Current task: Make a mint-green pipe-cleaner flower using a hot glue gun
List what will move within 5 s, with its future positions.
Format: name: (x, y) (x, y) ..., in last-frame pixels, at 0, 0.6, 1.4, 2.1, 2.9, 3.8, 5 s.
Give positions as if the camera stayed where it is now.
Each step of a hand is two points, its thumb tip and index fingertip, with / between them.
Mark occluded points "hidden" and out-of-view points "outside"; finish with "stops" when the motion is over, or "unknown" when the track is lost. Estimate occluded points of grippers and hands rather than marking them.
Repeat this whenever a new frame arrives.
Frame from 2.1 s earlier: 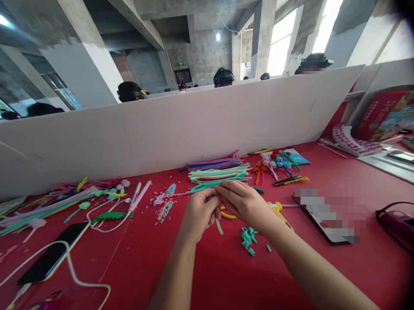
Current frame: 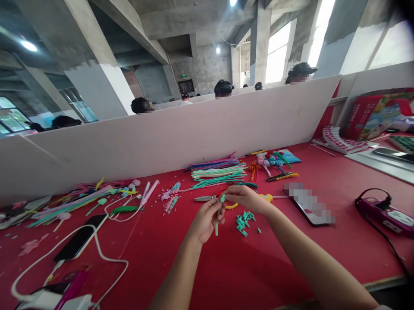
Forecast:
mint-green pipe-cleaner flower stem: (219, 214) (220, 213) (218, 229) (214, 224) stops
yellow hot glue gun: (265, 199) (265, 199) (265, 199) (265, 199) (265, 199) (260, 176) (243, 211)
black smartphone with lit screen: (309, 205) (309, 205) (309, 205) (305, 199) (333, 216) (346, 228) (346, 228)
left hand: (224, 202)/(225, 204) (225, 210)/(225, 214) (224, 216)/(226, 221) (221, 212)/(224, 218) (221, 211)/(224, 218) (220, 212)/(221, 216) (220, 214)/(219, 213)
right hand: (224, 197)/(223, 201) (222, 206)/(224, 210) (223, 216)/(223, 218) (299, 202)/(315, 191) (322, 219)/(335, 204) (261, 184)/(261, 187) (243, 214)/(241, 210)

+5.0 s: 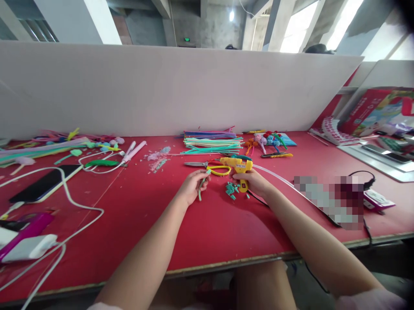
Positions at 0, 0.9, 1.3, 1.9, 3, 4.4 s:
mint-green pipe-cleaner flower stem: (202, 183) (206, 183) (206, 187) (215, 192) (223, 187) (209, 175)
yellow hot glue gun: (239, 166) (241, 166) (240, 165) (234, 170) (237, 169) (243, 173)
left hand: (210, 175)/(208, 175) (215, 177)/(213, 175) (215, 175)/(215, 176) (227, 182)/(227, 188) (225, 188)/(226, 196) (212, 174)/(211, 180)
right hand: (234, 177)/(232, 174) (236, 176)/(235, 174) (235, 175)/(233, 173) (226, 181)/(227, 178) (231, 179)/(230, 176) (236, 174)/(239, 187)

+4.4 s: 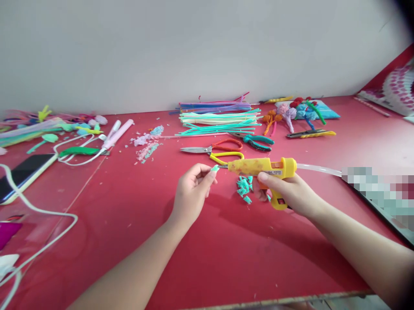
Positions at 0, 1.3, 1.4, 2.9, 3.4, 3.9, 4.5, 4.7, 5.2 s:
mint-green pipe-cleaner flower stem: (212, 172) (212, 173) (212, 173) (214, 173) (204, 166) (196, 163) (206, 173) (208, 188) (211, 194)
yellow hot glue gun: (267, 171) (262, 171) (262, 171) (280, 154) (258, 165) (242, 163) (246, 168) stops
small mint-green pipe-cleaner petal: (268, 198) (268, 198) (268, 198) (268, 198) (268, 198) (268, 198) (268, 198) (268, 198) (257, 192)
left hand: (217, 172)/(215, 181) (216, 172)/(213, 180) (216, 172)/(214, 181) (218, 174)/(214, 182) (209, 165)/(207, 174) (201, 162)/(200, 170) (212, 166)/(210, 173) (215, 168)/(214, 173) (222, 177)/(222, 180)
right hand: (257, 175)/(259, 193) (254, 175)/(266, 196) (254, 175)/(266, 196) (263, 161)/(266, 175) (242, 174)/(241, 177) (241, 170)/(243, 171) (252, 195)/(251, 199) (254, 204)/(257, 207) (257, 212)/(256, 215)

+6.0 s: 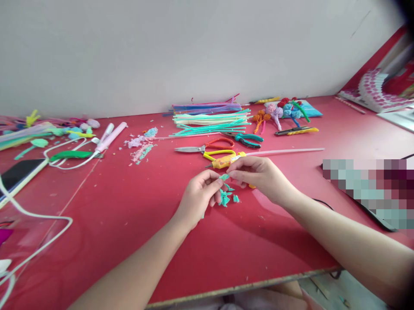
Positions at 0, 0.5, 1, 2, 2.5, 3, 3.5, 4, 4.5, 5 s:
mint-green pipe-cleaner flower stem: (215, 183) (217, 183) (215, 183) (216, 184) (210, 189) (213, 187) (211, 187) (212, 187) (212, 186) (206, 187)
small mint-green pipe-cleaner petal: (226, 177) (226, 177) (224, 179) (225, 180) (223, 177) (225, 181) (224, 181) (224, 181) (224, 181) (218, 172)
left hand: (223, 179)/(223, 186) (225, 179)/(225, 187) (229, 181)/(225, 185) (225, 184)/(224, 187) (220, 179)/(220, 185) (226, 185)/(223, 187) (225, 184)/(223, 187) (225, 184)/(223, 187) (224, 183)/(223, 187) (215, 174)/(217, 179)
right hand: (231, 174)/(231, 176) (230, 174)/(230, 178) (230, 177)/(231, 180) (234, 175)/(237, 179) (232, 174)/(233, 178) (232, 179)/(236, 182) (232, 179)/(236, 183) (232, 180)/(235, 183) (231, 181)/(235, 183) (238, 161)/(244, 169)

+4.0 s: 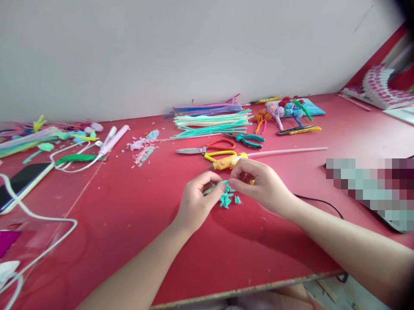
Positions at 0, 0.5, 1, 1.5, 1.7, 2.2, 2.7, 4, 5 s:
mint-green pipe-cleaner flower stem: (213, 189) (213, 188) (207, 188) (202, 187) (193, 181) stops
yellow hot glue gun: (232, 162) (232, 162) (232, 162) (237, 160) (238, 147) (236, 156) (243, 158) (240, 167) (239, 167)
small mint-green pipe-cleaner petal: (225, 183) (225, 183) (219, 173) (210, 169) (198, 164) (197, 164) (200, 165) stops
left hand: (226, 185)/(224, 189) (225, 185)/(224, 188) (216, 175)/(218, 181) (209, 172)/(210, 179) (197, 168)/(198, 175) (195, 167)/(194, 173) (198, 168)/(198, 174) stops
right hand: (233, 182)/(236, 185) (232, 182)/(236, 184) (239, 162)/(246, 170) (237, 164)/(250, 169) (242, 155)/(245, 156) (239, 176)/(240, 174) (241, 174)/(236, 173) (236, 168)/(249, 186) (235, 168)/(248, 185)

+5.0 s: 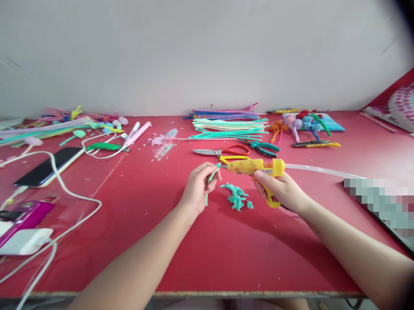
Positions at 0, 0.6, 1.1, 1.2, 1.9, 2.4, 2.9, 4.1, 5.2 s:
mint-green pipe-cleaner flower stem: (210, 180) (211, 180) (212, 180) (213, 180) (213, 181) (220, 188) (224, 194) (230, 196) (235, 200)
yellow hot glue gun: (261, 170) (265, 163) (255, 168) (252, 169) stops
small mint-green pipe-cleaner petal: (219, 165) (220, 164) (221, 166) (221, 166) (222, 168) (234, 176) (238, 177) (243, 182) (243, 180)
small mint-green pipe-cleaner petal: (249, 205) (249, 205) (249, 205) (249, 205) hidden hidden (245, 179) stops
left hand: (217, 169)/(216, 176) (219, 169)/(216, 174) (219, 169)/(219, 175) (219, 170)/(220, 176) (220, 171)/(220, 177) (233, 177)/(229, 184) (236, 176)/(237, 186) (243, 182)/(245, 191) (243, 182)/(248, 188)
right hand: (253, 172)/(263, 190) (253, 170)/(258, 181) (249, 174)/(270, 184) (252, 172)/(269, 180) (250, 199)/(250, 203) (247, 183)/(248, 185) (249, 179)/(248, 179) (248, 181)/(247, 182) (248, 179)/(252, 184)

